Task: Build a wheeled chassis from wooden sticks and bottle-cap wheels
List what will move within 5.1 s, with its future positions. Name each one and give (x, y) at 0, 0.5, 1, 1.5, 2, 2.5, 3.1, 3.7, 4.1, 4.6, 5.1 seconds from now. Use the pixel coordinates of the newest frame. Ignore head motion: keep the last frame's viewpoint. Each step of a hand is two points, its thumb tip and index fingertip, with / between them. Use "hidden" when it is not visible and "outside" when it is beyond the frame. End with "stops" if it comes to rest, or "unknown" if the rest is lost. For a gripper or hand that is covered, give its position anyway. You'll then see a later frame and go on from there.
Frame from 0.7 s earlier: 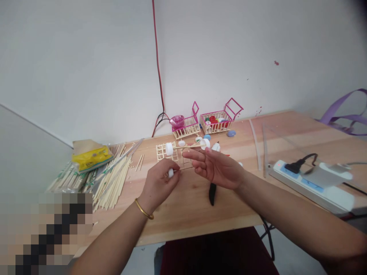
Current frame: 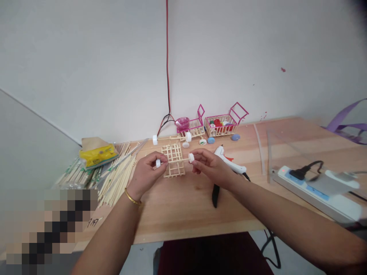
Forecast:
right hand: (192, 163)/(191, 155) (188, 166)/(187, 158) stops

